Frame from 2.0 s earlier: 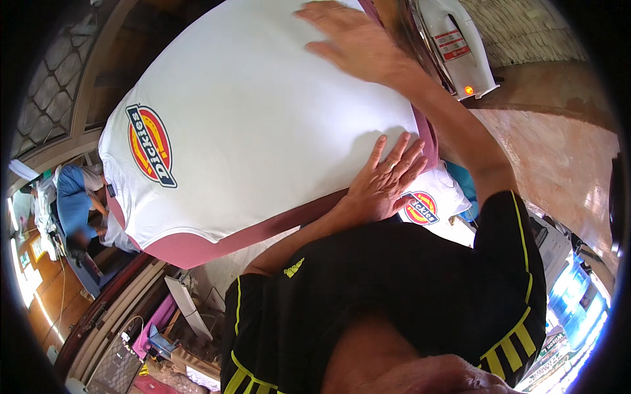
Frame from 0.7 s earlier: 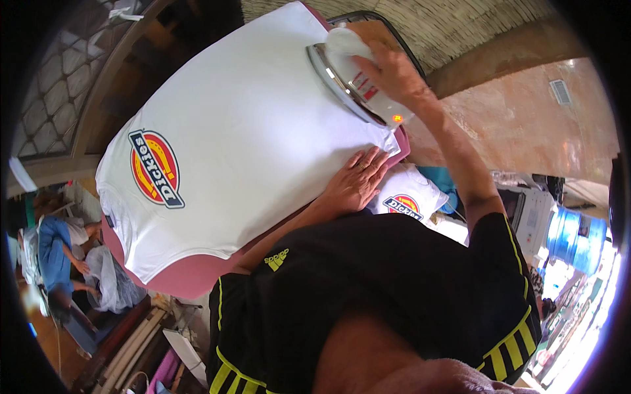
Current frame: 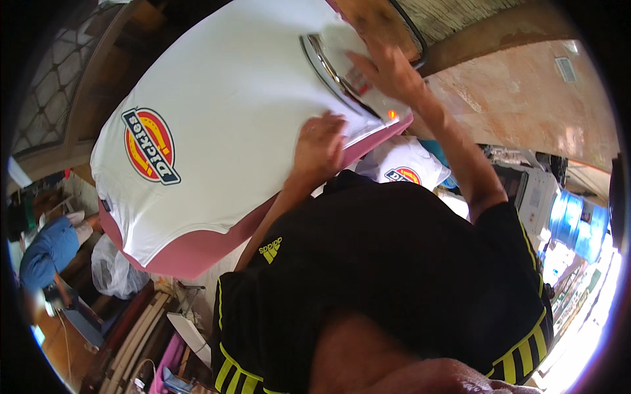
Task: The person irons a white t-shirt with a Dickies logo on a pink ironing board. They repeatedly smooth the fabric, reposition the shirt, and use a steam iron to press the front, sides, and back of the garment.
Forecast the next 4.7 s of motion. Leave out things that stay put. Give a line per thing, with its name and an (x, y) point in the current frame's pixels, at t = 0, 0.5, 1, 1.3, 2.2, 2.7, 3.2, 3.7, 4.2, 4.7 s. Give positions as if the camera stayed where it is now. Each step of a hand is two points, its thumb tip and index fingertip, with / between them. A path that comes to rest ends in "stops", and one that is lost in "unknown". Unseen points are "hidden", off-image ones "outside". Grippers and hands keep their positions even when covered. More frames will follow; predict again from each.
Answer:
white Dickies sleeveless t-shirt: (237, 133) (237, 133) (237, 133) (237, 133) (237, 133) (237, 133) (237, 133) (237, 133) (237, 133) (224, 111)
white clothes iron: (353, 77) (243, 56) (203, 88) (248, 152) (252, 146) (279, 87) (365, 143) (397, 34) (402, 29) (402, 29)
left hand: (343, 142)/(342, 119) (230, 166)/(192, 171) (200, 201)/(175, 208) (188, 217)/(166, 221) (189, 219)/(167, 221) (185, 222)/(164, 225) (178, 221)/(158, 226) (173, 230)/(155, 240) (158, 232)/(142, 249) (134, 240)/(134, 239)
right hand: (347, 55)/(353, 39) (219, 46)/(231, 33) (174, 82)/(187, 64) (236, 151)/(242, 129) (244, 137)/(256, 116) (268, 72)/(273, 50) (371, 135)/(364, 112) (393, 5)/(397, 10) (381, 66)/(383, 40) (382, 88)/(385, 72)

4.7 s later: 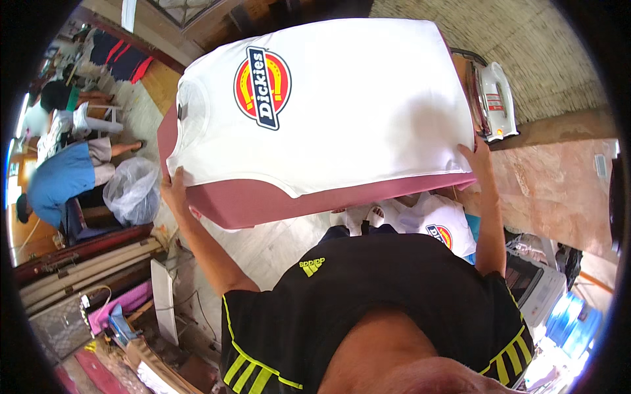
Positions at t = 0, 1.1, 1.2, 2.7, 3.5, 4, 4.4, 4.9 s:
white Dickies sleeveless t-shirt: (325, 103) (333, 146) (328, 144) (326, 145) (318, 153) (315, 153) (324, 152) (342, 153)
left hand: (178, 167)/(177, 166) (197, 232)/(195, 233) (196, 233)/(192, 233) (174, 124)/(168, 126) (173, 148)/(168, 142) (178, 141)/(170, 130) (196, 137)/(179, 130) (234, 172)/(211, 162)
right hand: (461, 145)/(467, 134) (465, 210)/(466, 210) (463, 209)/(467, 209) (278, 53)/(281, 48) (177, 119)/(171, 116) (173, 122)/(175, 117) (185, 128)/(176, 124) (204, 147)/(183, 137)

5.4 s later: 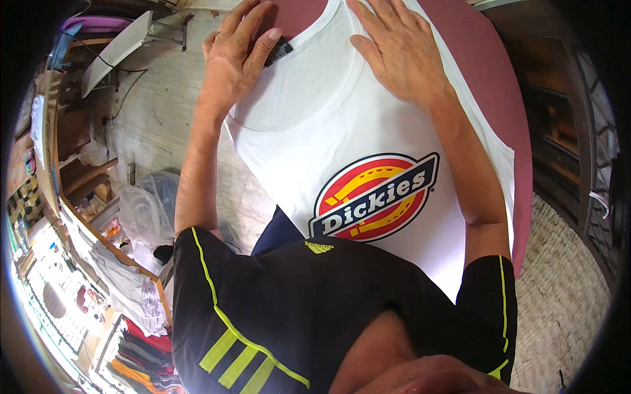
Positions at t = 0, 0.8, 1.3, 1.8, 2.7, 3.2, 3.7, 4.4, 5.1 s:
white clothes iron: hidden (460, 328) (460, 328) (460, 328) (460, 328) (456, 321) (445, 338) (425, 327) (450, 320)
left hand: (280, 36)/(273, 7) (375, 49)/(382, 7) (461, 155)/(486, 142) (488, 146)/(505, 146) (506, 216)/(516, 218) (479, 274)/(498, 271) (482, 270)/(499, 268) (484, 268)/(502, 266) (491, 267)/(502, 269)
right hand: (358, 41)/(361, 1) (410, 37)/(406, 13) (487, 168)/(496, 147) (494, 282)/(501, 286) (502, 258)/(501, 262) (468, 327)/(473, 330) (455, 346)/(460, 344) (428, 338)/(431, 341) (458, 324)/(462, 328)

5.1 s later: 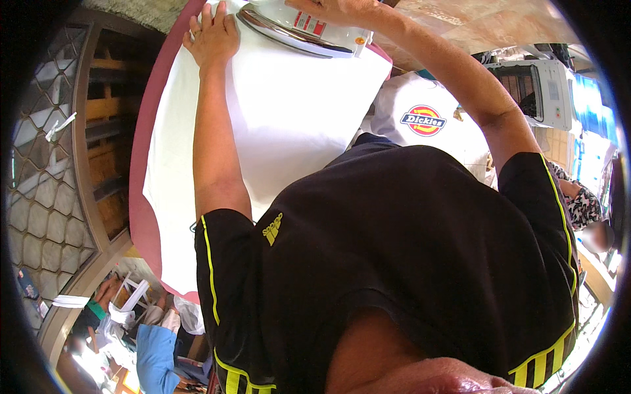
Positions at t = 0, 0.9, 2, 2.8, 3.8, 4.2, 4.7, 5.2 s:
white clothes iron: (304, 25) (247, 26) (272, 15) (239, 23) (163, 138) (158, 148) (161, 161) (169, 181)
left hand: (227, 22)/(218, 6) (197, 35)/(183, 20) (196, 59)/(175, 52) (164, 133)/(154, 132) (147, 194)/(148, 192) (145, 201)/(145, 201) (146, 222)/(142, 222) (174, 241)/(165, 263)
right hand: (297, 11)/outside (216, 1)/outside outside (219, 10)/(208, 2) (137, 149)/(134, 133) (131, 167)/(134, 145) (139, 175)/(136, 161) (150, 203)/(145, 185)

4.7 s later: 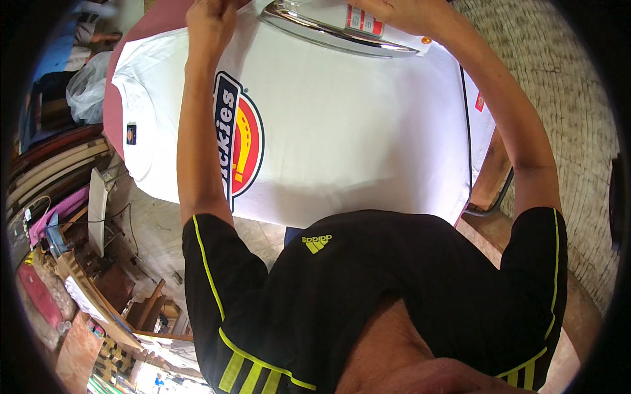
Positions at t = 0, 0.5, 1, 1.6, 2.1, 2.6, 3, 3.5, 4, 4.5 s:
white clothes iron: (347, 25) (314, 37) (326, 89) (354, 108) (394, 39) (451, 110) (456, 104) (459, 182) (485, 110) (486, 129)
left hand: outside (196, 37)/(160, 31) (194, 34)/(156, 37) (196, 35)/(158, 31) (252, 17)/outside (346, 33)/outside (342, 34)/outside (429, 81)/(439, 48) (438, 75)/(447, 45) (436, 68)/(444, 40)
right hand: outside (293, 9)/outside (323, 68)/(333, 51) (366, 98)/(383, 79) outside/(421, 10) (469, 95)/(480, 92) (476, 85)/(485, 92) (476, 194)/(477, 192) (517, 95)/(525, 94) (515, 114)/(524, 111)

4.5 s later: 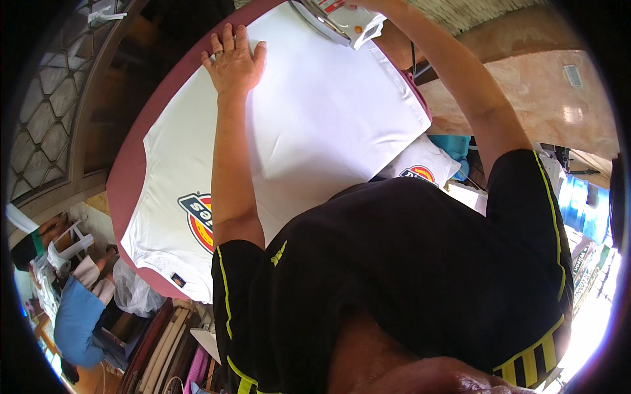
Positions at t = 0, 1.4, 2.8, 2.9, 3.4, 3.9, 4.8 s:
white Dickies sleeveless t-shirt: (276, 148) (276, 148) (276, 148) (276, 148) (276, 148) (276, 148) (248, 163)
white clothes iron: (340, 18) (279, 136) (195, 122) (179, 118) (157, 120) (156, 129) (148, 190)
left hand: (260, 44)/(239, 26) (305, 189)/(267, 192) (166, 205)/(145, 209) (156, 214)/(137, 216) (160, 171)/(153, 167) (154, 190)/(145, 182) (129, 236)/(124, 236)
right hand: outside (256, 120)/(260, 100) (180, 109)/(184, 91) (163, 105)/(165, 90) (136, 113)/(137, 96) (132, 125)/(136, 106) (132, 189)/(126, 174)

